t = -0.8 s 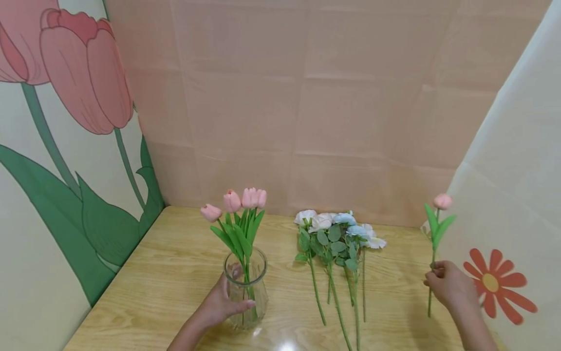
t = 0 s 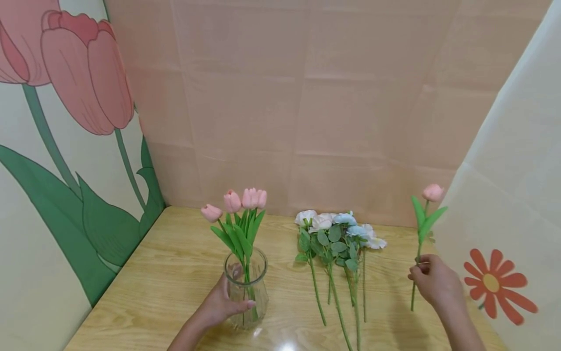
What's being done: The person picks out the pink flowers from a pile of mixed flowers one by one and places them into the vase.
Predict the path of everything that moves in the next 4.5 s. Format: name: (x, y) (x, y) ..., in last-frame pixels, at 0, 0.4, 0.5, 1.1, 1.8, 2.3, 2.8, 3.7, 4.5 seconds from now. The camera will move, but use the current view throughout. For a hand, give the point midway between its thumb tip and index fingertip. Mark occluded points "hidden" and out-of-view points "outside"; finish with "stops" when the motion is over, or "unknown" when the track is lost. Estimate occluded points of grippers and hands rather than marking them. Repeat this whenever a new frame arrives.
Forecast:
pink tulip with green leaves: (420, 242) (418, 242) (417, 242) (411, 238) (393, 231) (379, 228) (362, 221) (339, 213) (320, 208)
right hand: (430, 262) (427, 262) (426, 262) (420, 261) (401, 256) (386, 251) (368, 248) (345, 242) (326, 237)

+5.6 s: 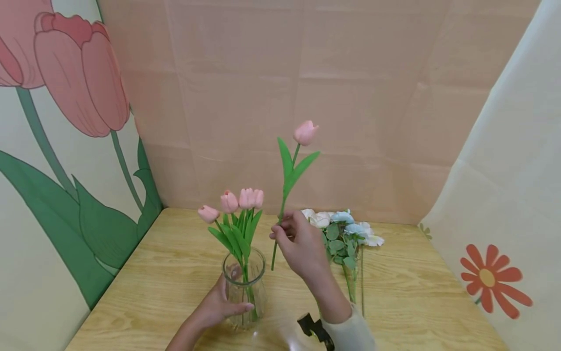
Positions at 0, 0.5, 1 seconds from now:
pink tulip with green leaves: (286, 193) (275, 192) (265, 202)
right hand: (288, 224) (277, 223) (272, 231)

